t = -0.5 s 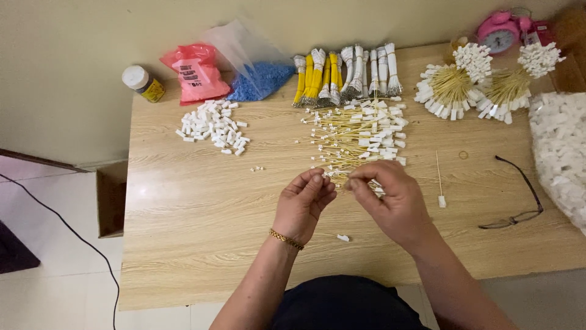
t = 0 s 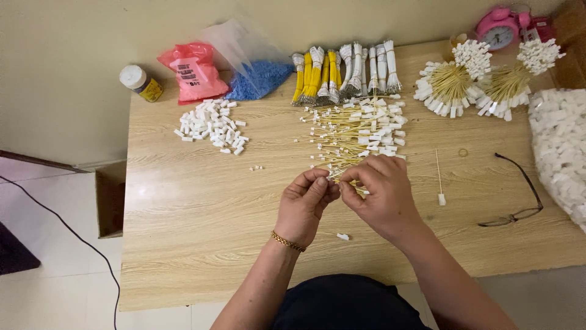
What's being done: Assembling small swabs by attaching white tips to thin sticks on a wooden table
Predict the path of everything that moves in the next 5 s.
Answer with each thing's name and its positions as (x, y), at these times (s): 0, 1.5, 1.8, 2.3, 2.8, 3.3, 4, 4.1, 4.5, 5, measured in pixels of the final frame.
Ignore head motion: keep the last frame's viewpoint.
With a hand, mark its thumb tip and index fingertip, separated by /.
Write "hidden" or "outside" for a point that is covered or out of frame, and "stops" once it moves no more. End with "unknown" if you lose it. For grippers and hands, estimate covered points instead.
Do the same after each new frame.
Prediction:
white foam swab tip: (343, 237) (343, 237) (343, 237) (350, 207) (380, 179) (357, 191) (372, 190) hidden hidden hidden
thin wooden stick: hidden hidden hidden (331, 206) (341, 182) (331, 193) (341, 187) (331, 191) (338, 185) (347, 181)
tiny white tip bead: (262, 167) (262, 167) (262, 167) (262, 167) (262, 167) (262, 167) (262, 167) (262, 167) (262, 167) (283, 169)
left hand: (323, 179)/(327, 173) (322, 177)/(324, 173) (327, 227)/(322, 214) (338, 208)/(334, 190) (312, 188)/(312, 184) (348, 194)/(352, 194) (313, 194)/(315, 191) (327, 198)/(327, 194) (327, 203)/(324, 197) (265, 169)/(262, 166)
right hand: (343, 180)/(344, 182) (333, 175)/(334, 176) (338, 188)/(337, 181) (341, 209)/(337, 201) (374, 185)/(369, 166) (350, 194)/(344, 175) (349, 192)/(345, 176) (332, 195)/(331, 194) (343, 178)/(340, 181) (343, 186)/(343, 183)

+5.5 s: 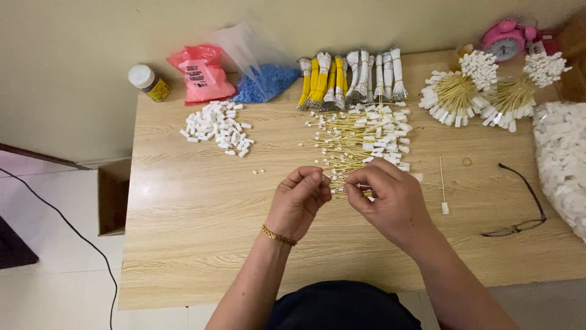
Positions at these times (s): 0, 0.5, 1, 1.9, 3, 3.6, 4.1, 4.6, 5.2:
thin wooden stick: (347, 182) (356, 190) (354, 188) (350, 189) (356, 184) (357, 184) (349, 187) (353, 193) hidden
wooden swab with flat white head: (443, 188) (443, 188) (443, 188) (443, 188) (443, 188) (443, 188) (443, 188) (447, 173) (358, 192)
tiny white tip bead: (324, 177) (336, 187) (334, 183) hidden hidden hidden hidden hidden hidden
left hand: (319, 175)/(320, 172) (328, 184)/(334, 179) (327, 181)/(331, 178) (322, 176)/(328, 175) (326, 177)/(331, 175) (328, 178)/(332, 175) (330, 187)/(331, 186) (331, 193)/(326, 189) (319, 187)/(317, 173)
right hand: (346, 183)/(348, 183) (351, 185)/(349, 190) (347, 182)/(347, 189) (344, 186)/(343, 187) (347, 182)/(347, 183) (348, 180)/(349, 185) (340, 189)/(342, 188) (414, 193)/(422, 186) (380, 201)/(379, 198)

